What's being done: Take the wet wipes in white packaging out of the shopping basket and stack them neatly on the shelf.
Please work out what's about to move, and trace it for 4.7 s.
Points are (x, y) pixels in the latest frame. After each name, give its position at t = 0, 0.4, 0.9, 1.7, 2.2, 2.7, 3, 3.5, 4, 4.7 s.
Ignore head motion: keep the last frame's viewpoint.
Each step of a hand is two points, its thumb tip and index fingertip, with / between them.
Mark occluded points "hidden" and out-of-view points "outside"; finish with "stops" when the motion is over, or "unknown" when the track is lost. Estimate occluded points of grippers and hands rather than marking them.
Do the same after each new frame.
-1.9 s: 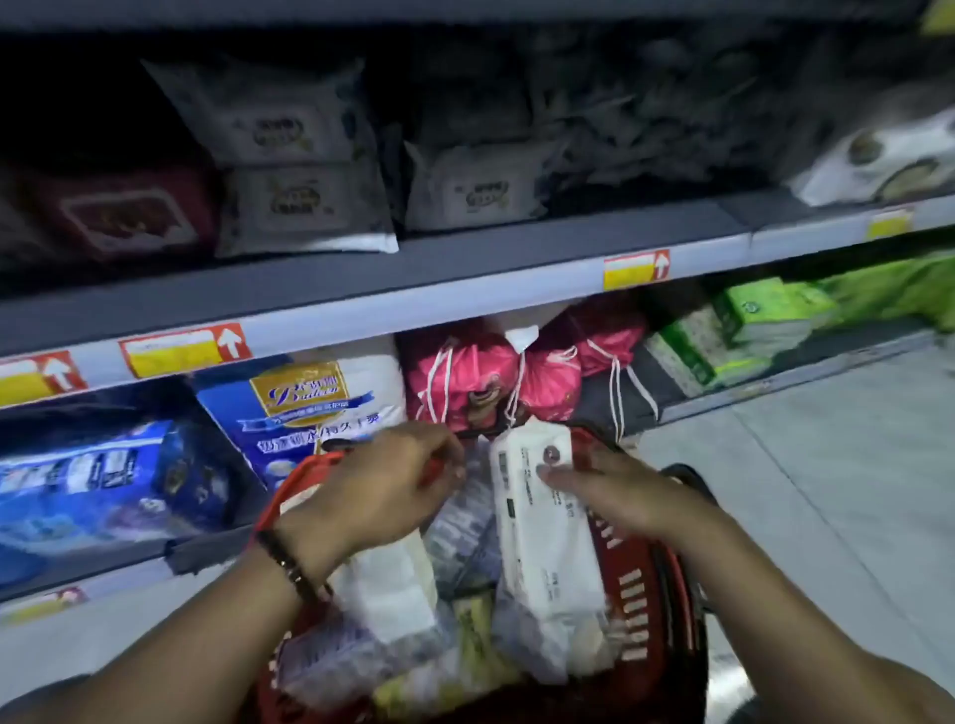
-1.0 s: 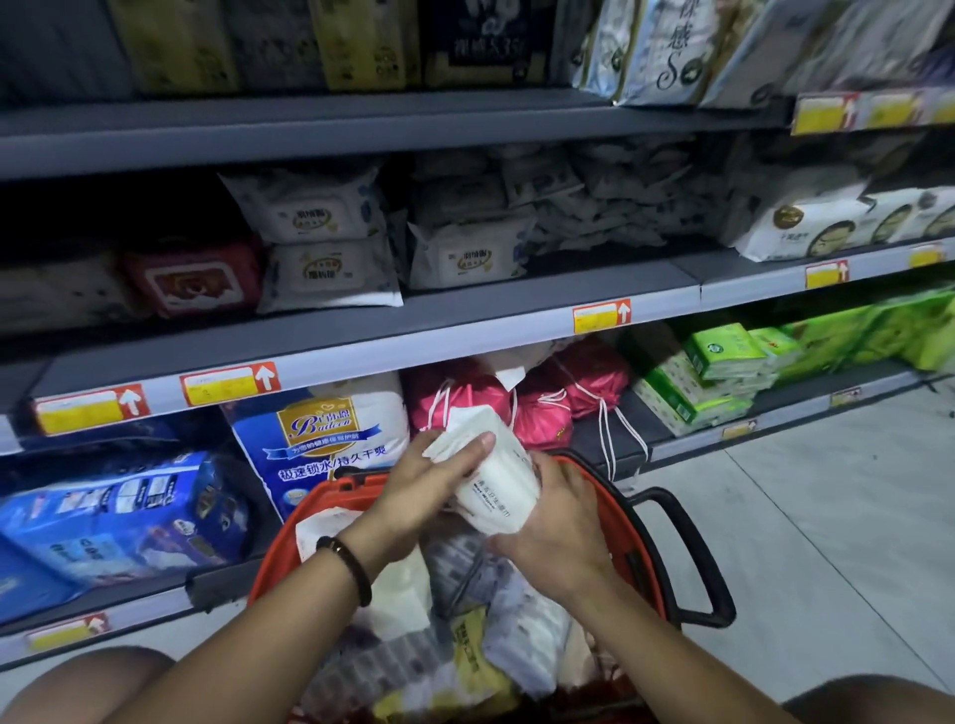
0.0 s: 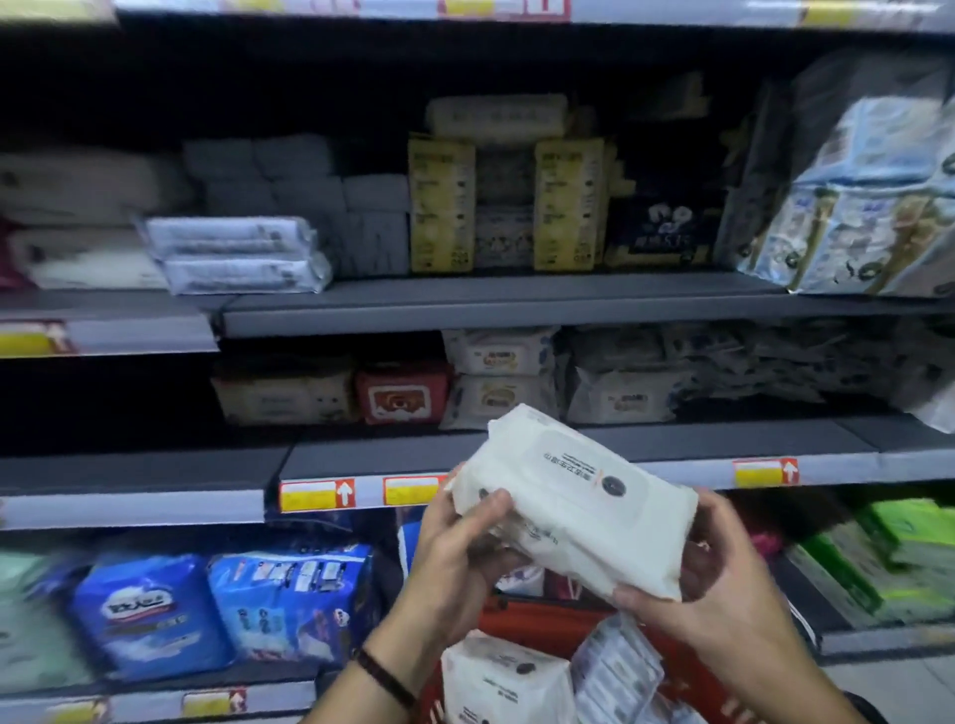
white wet wipes pack with lid: (575, 505) (318, 345) (48, 223) (77, 272) stops
white wet wipes pack with lid: (504, 684) (504, 684) (504, 684) (504, 684) (504, 684) (520, 715) (518, 702) (554, 632) (548, 547) outside
left hand: (515, 502)/(506, 471) (186, 334)/(180, 334) (37, 306)/outside (113, 349)/outside (500, 576)/(483, 552) (514, 642)/(487, 629) (510, 651)/(472, 628) (498, 588)/(506, 630) (487, 524)/(480, 527) outside
right hand: (607, 626)/(647, 506) (318, 439)/(375, 330) outside/(94, 209) (41, 297)/(134, 247) (513, 548)/(495, 531) outside/(574, 700) outside/(544, 691) (583, 651)/(583, 627) (576, 633)/(619, 522) (82, 243)/(99, 147)

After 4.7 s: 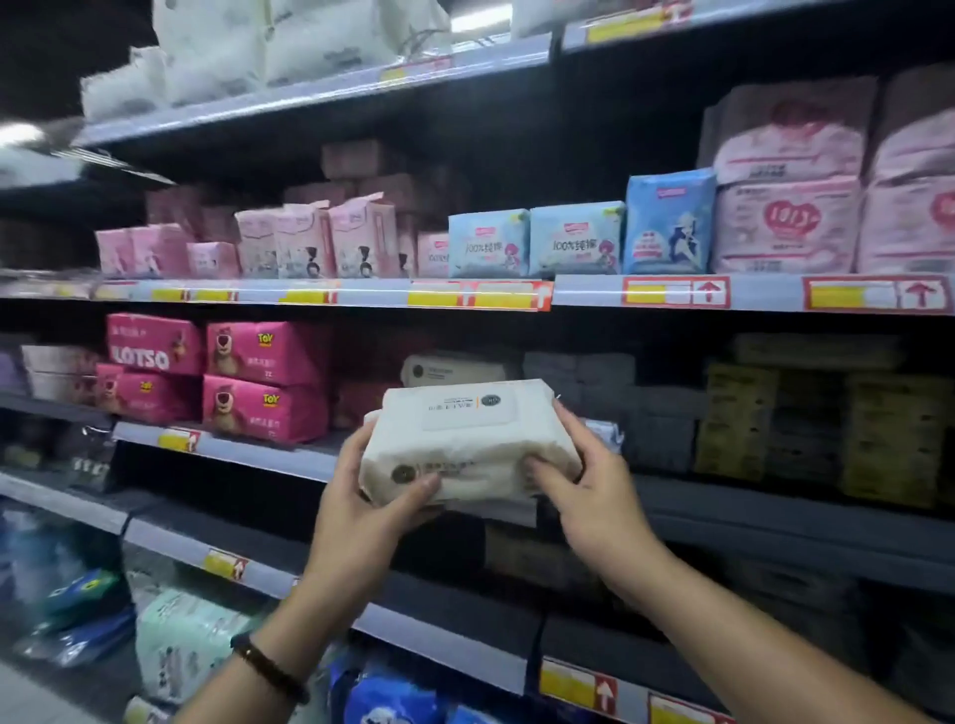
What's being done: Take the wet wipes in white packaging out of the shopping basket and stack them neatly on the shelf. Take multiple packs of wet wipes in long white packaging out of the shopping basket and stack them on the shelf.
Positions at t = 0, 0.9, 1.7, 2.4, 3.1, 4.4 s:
white wet wipes pack with lid: (467, 440) (419, 390) hidden hidden hidden hidden
left hand: (434, 485)/(398, 423) (382, 417)/(338, 402) outside outside outside outside
right hand: (526, 464)/(543, 398) (485, 404)/(496, 379) outside outside outside outside

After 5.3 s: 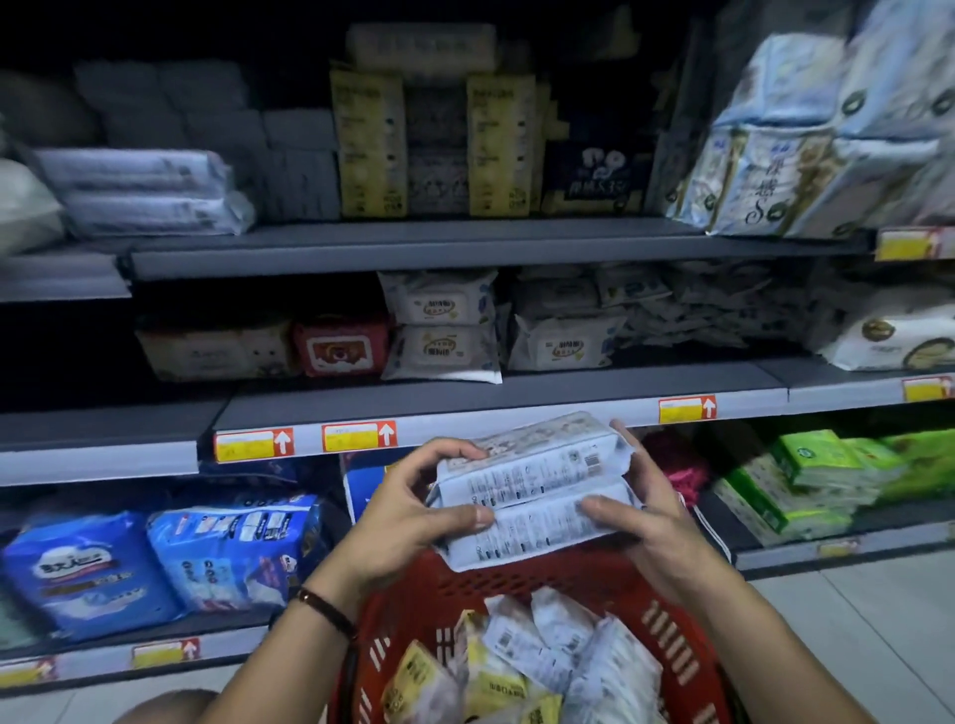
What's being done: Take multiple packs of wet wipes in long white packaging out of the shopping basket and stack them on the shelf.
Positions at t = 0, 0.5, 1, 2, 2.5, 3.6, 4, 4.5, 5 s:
pair of long white wipes packs: (534, 493) (462, 421) (283, 283) (91, 87) (97, 90) hidden hidden hidden hidden
long white wipes pack: (615, 676) (615, 676) (615, 676) (615, 676) (615, 676) (615, 676) (611, 705) (616, 643) (596, 581)
left hand: (493, 518)/(480, 465) (445, 468)/(388, 366) (267, 334)/(147, 267) (71, 97)/(41, 52) (52, 120)/(49, 73) (506, 664)/(502, 639) (552, 695)/(544, 670) (581, 606)/(575, 631) (563, 552)/(535, 546)
right hand: (574, 512)/(594, 425) (519, 422)/(535, 377) (327, 290)/(371, 259) (101, 59)/(194, 104) (109, 63)/(183, 101) (605, 685)/(609, 638) (600, 721)/(632, 628) (614, 651)/(608, 585) (555, 617)/(565, 549)

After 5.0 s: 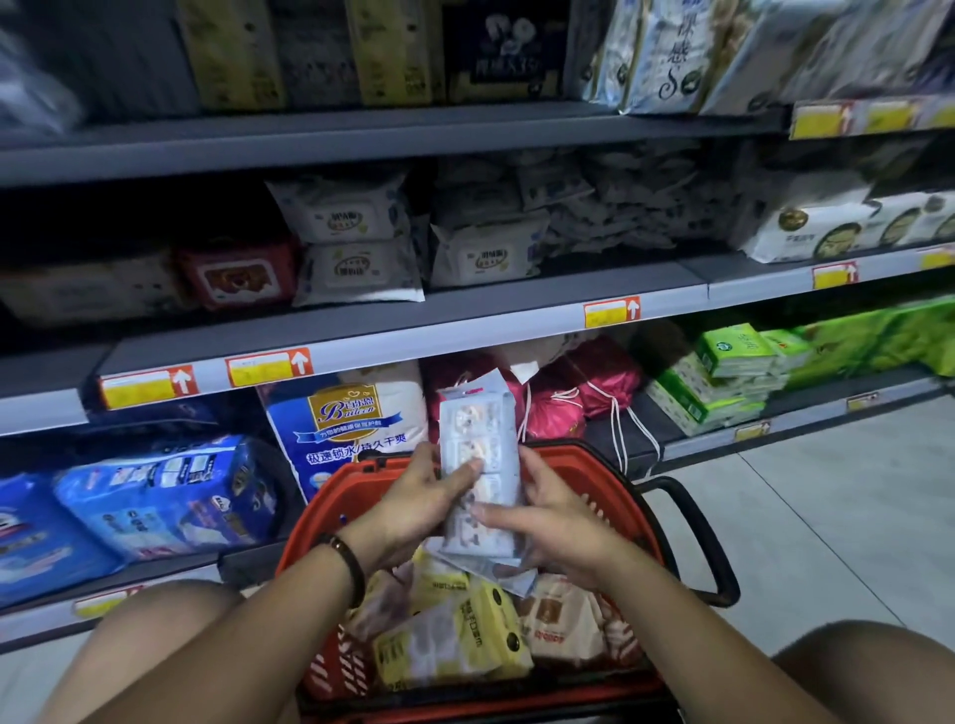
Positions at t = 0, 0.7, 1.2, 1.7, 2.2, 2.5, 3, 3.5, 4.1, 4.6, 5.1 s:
long white wipes pack: (480, 470) (453, 437) (410, 450) (395, 449) (399, 434) (413, 420) (378, 379) (264, 212) (178, 104) (174, 101) (176, 96)
long white wipes pack: (498, 521) (498, 521) (495, 522) (516, 508) (501, 388) (463, 375) (413, 330) (287, 121) (150, 32) (131, 23) (122, 16)
left hand: (483, 457)/(461, 455) (418, 406)/(415, 415) (401, 418)/(390, 419) (382, 424)/(374, 427) (366, 415)/(338, 381) (380, 378)/(376, 372) (405, 392)/(367, 334) (248, 213)/(181, 133) (109, 84)/(24, 24) (93, 73)/(28, 10) (75, 93)/(51, 12)
right hand: (474, 515)/(484, 454) (518, 413)/(508, 435) (492, 568)/(511, 498) (501, 509)/(511, 488) (550, 384)/(552, 381) (507, 365)/(523, 374) (466, 343)/(483, 329) (360, 145)/(379, 164) (223, 41)/(251, 61) (229, 37)/(230, 56) (220, 54)/(229, 53)

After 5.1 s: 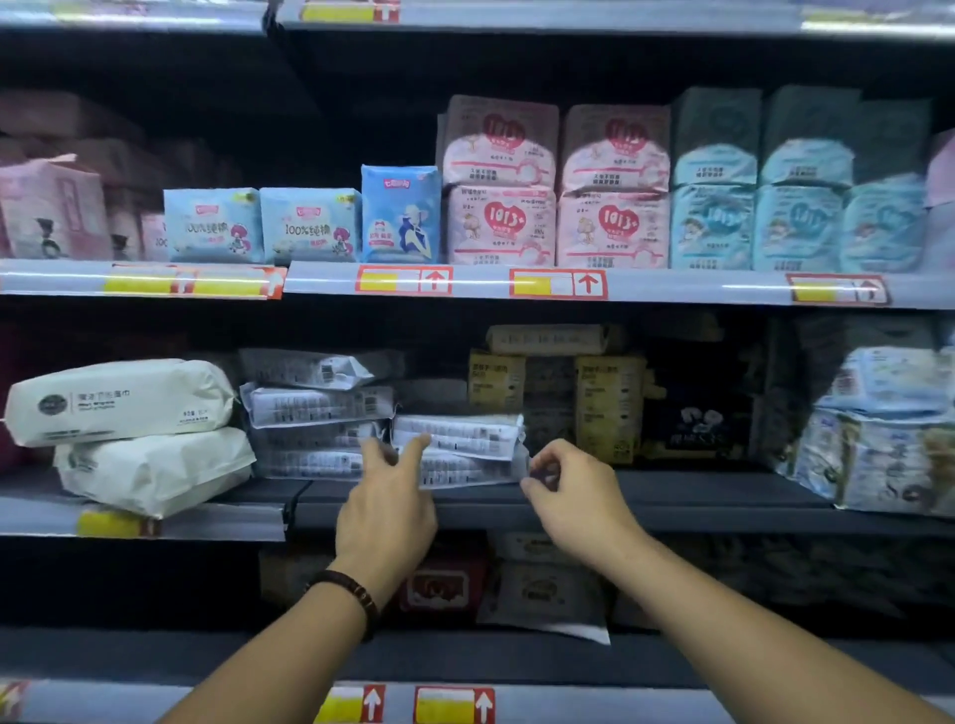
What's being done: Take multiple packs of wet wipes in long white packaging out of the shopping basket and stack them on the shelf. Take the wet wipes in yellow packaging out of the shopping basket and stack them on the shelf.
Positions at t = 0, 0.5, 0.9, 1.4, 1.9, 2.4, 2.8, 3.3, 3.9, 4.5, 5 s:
long white wipes pack: outside outside outside outside outside outside outside (519, 463) (463, 407) stops
left hand: (419, 483)/(425, 436) outside outside outside outside outside outside (459, 482)/(436, 455) (416, 411)/(401, 405) outside outside
right hand: (524, 472)/(528, 470) outside outside outside outside outside outside (583, 478)/(593, 446) (515, 396)/(532, 400) outside outside

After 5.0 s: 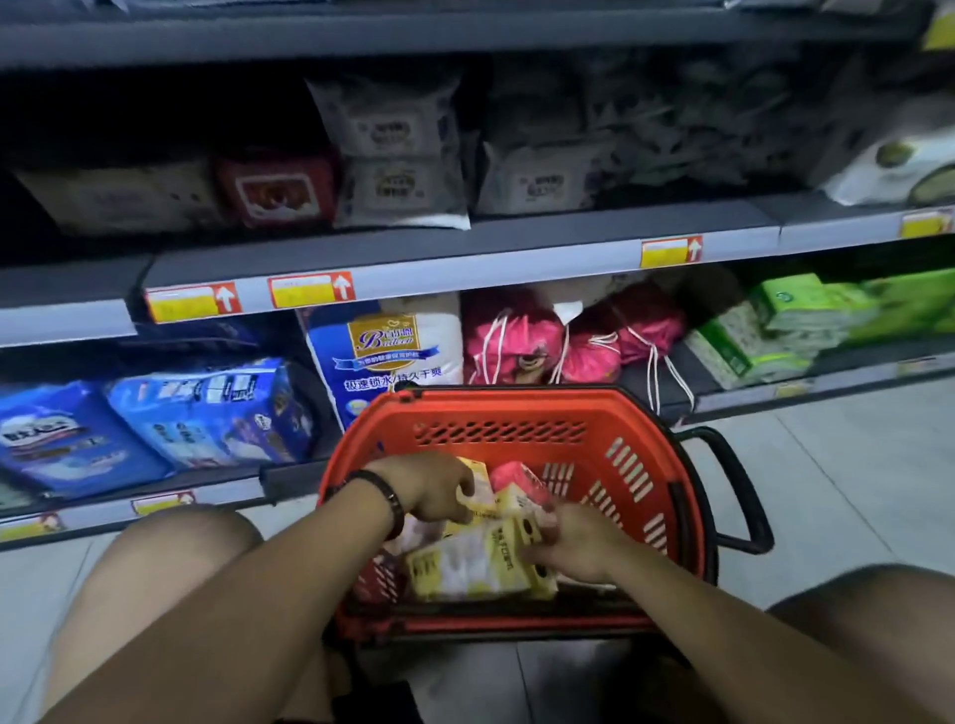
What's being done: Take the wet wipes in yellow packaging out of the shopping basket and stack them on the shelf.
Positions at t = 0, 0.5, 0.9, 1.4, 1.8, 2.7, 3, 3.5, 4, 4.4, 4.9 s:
pair of yellow wipes packs: (477, 555) (469, 542) (457, 496) (455, 465) (435, 427) (494, 368) (471, 341) (479, 309) (463, 194) outside outside
left hand: (472, 513)/(470, 485) (465, 537)/(472, 484) (479, 494)/(461, 460) (470, 444)/(457, 421) (423, 355)/(463, 393) (467, 321)/(501, 355) (483, 316)/(481, 327) (456, 279)/(491, 288) (449, 157)/(477, 192) outside outside
right hand: (512, 556)/(529, 506) (489, 549)/(500, 497) (515, 447)/(518, 463) (485, 581)/(525, 533) (486, 577)/(517, 526) (520, 416)/(528, 346) (505, 408)/(510, 350) (511, 370)/(552, 311) (492, 291)/(618, 187) outside outside

